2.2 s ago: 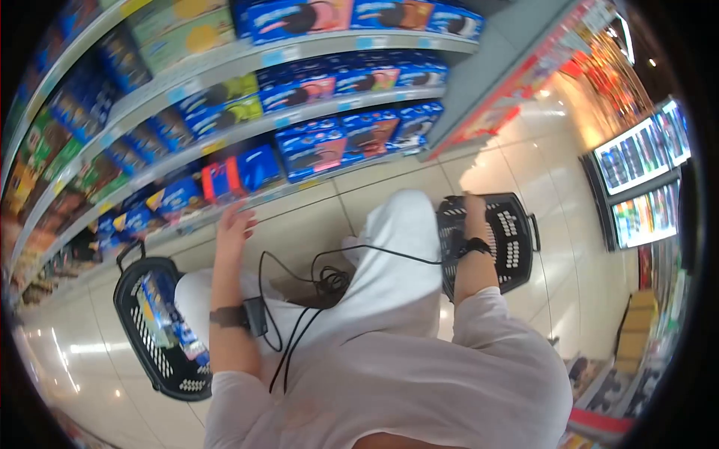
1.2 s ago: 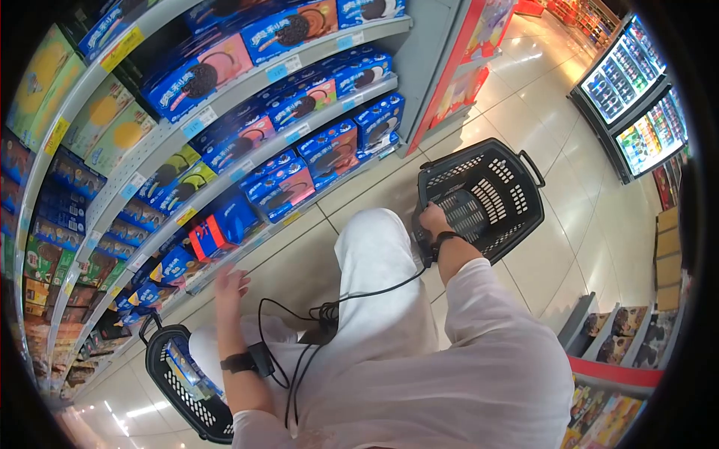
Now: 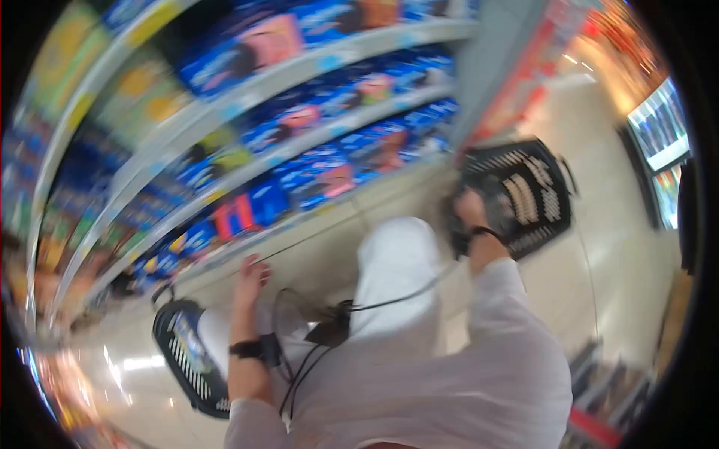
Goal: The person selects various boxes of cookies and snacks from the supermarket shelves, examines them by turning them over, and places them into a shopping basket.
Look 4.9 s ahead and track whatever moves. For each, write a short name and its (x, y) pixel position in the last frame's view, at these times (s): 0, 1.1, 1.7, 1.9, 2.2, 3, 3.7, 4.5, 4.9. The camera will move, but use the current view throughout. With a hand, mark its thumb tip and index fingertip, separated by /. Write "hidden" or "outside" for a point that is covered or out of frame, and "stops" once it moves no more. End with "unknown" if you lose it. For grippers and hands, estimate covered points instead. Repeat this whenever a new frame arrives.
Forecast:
empty black shopping basket: (511, 202) (491, 211) stops
blue and grey Oreo Thins box: (82, 188) (82, 188) (82, 188) (82, 188) (82, 189) (91, 196) (277, 223) (284, 229) (281, 231)
left hand: (260, 264)/(258, 255) (233, 274)/(228, 263) (185, 273)/(183, 265) (185, 271)/(183, 264) (179, 273)/(180, 266) (190, 265)/(189, 259) (233, 281)/(235, 266) (252, 274)/(242, 259) (250, 280)/(235, 261)
right hand: (463, 197)/(465, 192) (395, 158)/(410, 144) (82, 226)/(71, 211) (68, 215)/(53, 199) (65, 210)/(51, 194) (73, 227)/(59, 203) (291, 236)/(294, 212) (291, 246)/(295, 218) (288, 248)/(294, 217)

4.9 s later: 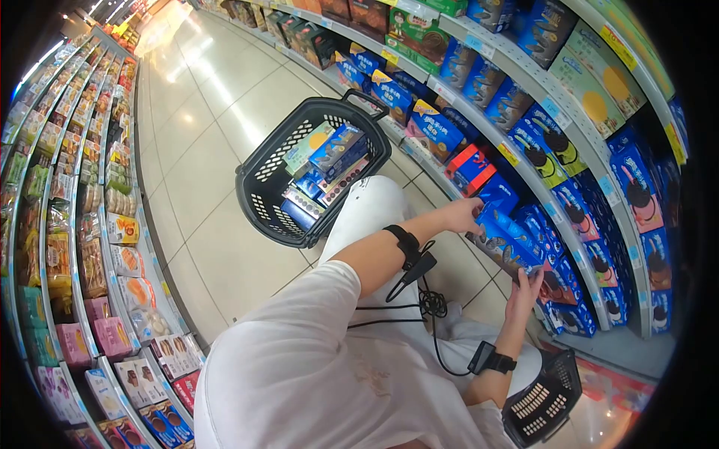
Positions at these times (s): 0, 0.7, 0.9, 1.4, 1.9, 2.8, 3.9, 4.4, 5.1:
blue and grey Oreo Thins box: (508, 240) (510, 237) (510, 237) (519, 190) (347, 153) (352, 174) (346, 160) stops
left hand: (478, 235)/(482, 208) (478, 233)/(483, 206) (479, 232)/(484, 205) (479, 177)/(472, 164) (317, 159)/(324, 165) (324, 179)/(325, 184) (341, 171)/(338, 185) (485, 147)/(483, 145) (480, 161)/(481, 163)
right hand: (523, 270)/(538, 262) (519, 271)/(539, 262) (519, 272)/(540, 262) (554, 277)/(554, 258) (535, 272)/(535, 257) (523, 270)/(522, 258) (521, 268)/(520, 256) (513, 270)/(511, 261) (534, 148)/(531, 142)

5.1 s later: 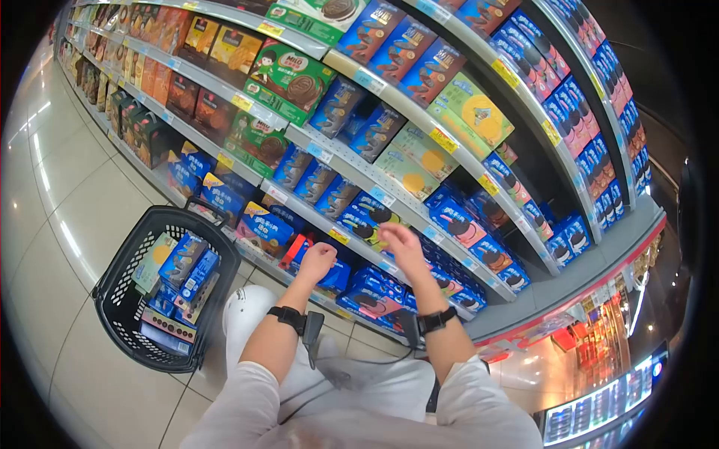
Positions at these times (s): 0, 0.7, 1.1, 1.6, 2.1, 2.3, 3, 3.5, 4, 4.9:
left hand: (334, 251)/(334, 252) (327, 253)/(326, 253) (335, 263)/(333, 263) (340, 272)/(338, 271) (340, 273)/(338, 272) (342, 273)/(337, 272) (341, 290)/(333, 282) (340, 291)/(333, 283) (341, 291)/(333, 284) (336, 289)/(328, 284)
right hand: (386, 233)/(381, 229) (397, 207)/(407, 190) (389, 218)/(406, 195) stops

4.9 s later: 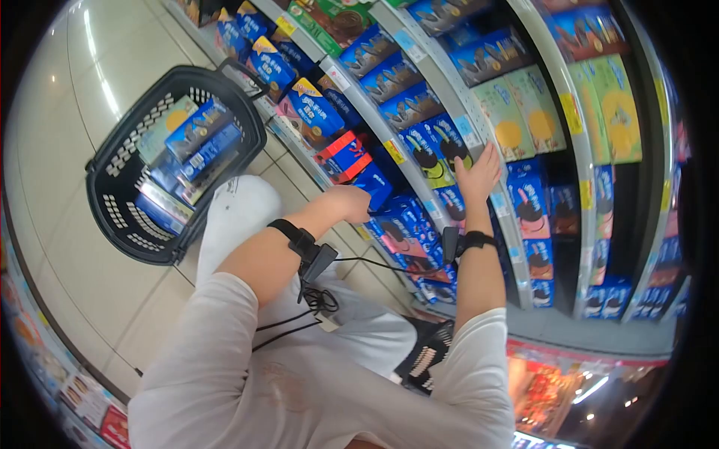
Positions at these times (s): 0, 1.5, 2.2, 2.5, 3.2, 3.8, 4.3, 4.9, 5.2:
blue and grey Oreo Thins box: (410, 107) (406, 108) (404, 109) (403, 111) (424, 201) (387, 256) (388, 259) (388, 249) (392, 248)
left hand: (367, 220)/(360, 209) (354, 213)/(349, 208) (349, 214)/(353, 209) (354, 213)/(349, 210) (379, 193)/(379, 169) (384, 257)/(404, 230) (390, 263)/(407, 237) (383, 243)/(402, 220) (389, 245)/(401, 218)
right hand: (460, 160)/(491, 142) (403, 125)/(433, 102) (408, 120)/(426, 101) (407, 118)/(426, 99) (438, 238)/(467, 225) (423, 295)/(407, 276) (418, 292)/(401, 275) (421, 288)/(406, 271) (428, 286)/(417, 275)

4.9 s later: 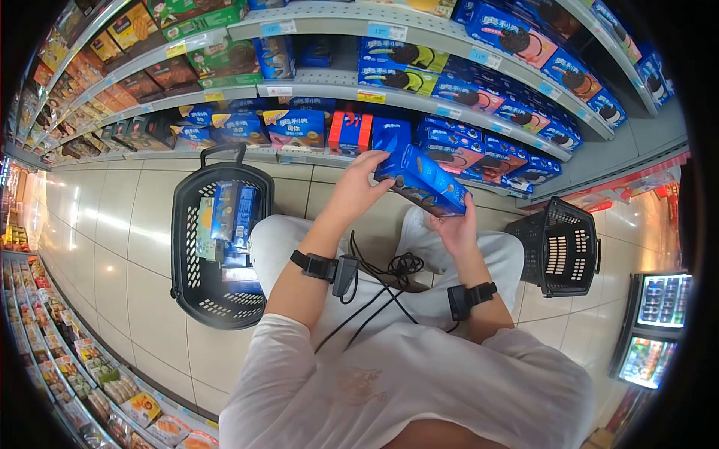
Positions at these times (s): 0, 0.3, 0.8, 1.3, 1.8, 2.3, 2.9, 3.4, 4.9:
blue and grey Oreo Thins box: (421, 180) (423, 177) (413, 168) (415, 174) (433, 170) (463, 209) (428, 206) (221, 195) (243, 222)
left hand: (390, 182)/(388, 152) (396, 180)/(388, 150) (361, 148)/(375, 142) (365, 150)/(380, 143) (390, 178)/(383, 134) (410, 189)/(414, 168) (357, 210)/(371, 200) (216, 235)/(201, 225) (245, 260)/(235, 252)
right hand: (469, 193)/(449, 188) (471, 187)/(458, 184) (452, 199)/(474, 166) (451, 207)/(474, 177) (484, 206)/(510, 173) (554, 253)/(547, 172) (504, 229)/(492, 163) (421, 202)/(425, 153) (368, 215)/(366, 174)

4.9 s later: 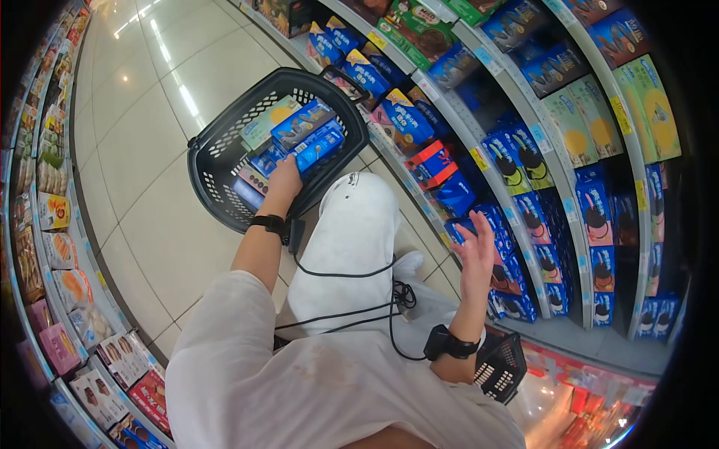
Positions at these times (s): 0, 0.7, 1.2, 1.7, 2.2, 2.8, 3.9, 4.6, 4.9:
left hand: (293, 178)/(292, 163) (306, 178)/(287, 164) (309, 172)/(284, 164) (341, 149)/(318, 135) (467, 188)/(454, 171) (447, 150)/(434, 143) (452, 156)/(441, 149) (454, 158)/(441, 151) (455, 164)/(442, 152)
right hand: (468, 240)/(481, 214) (479, 254)/(492, 230) (483, 254)/(492, 231) (478, 252)/(487, 229) (485, 214)/(484, 203) (475, 100)/(482, 105) (464, 95)/(500, 101) (465, 100)/(498, 103) (470, 107)/(496, 106)

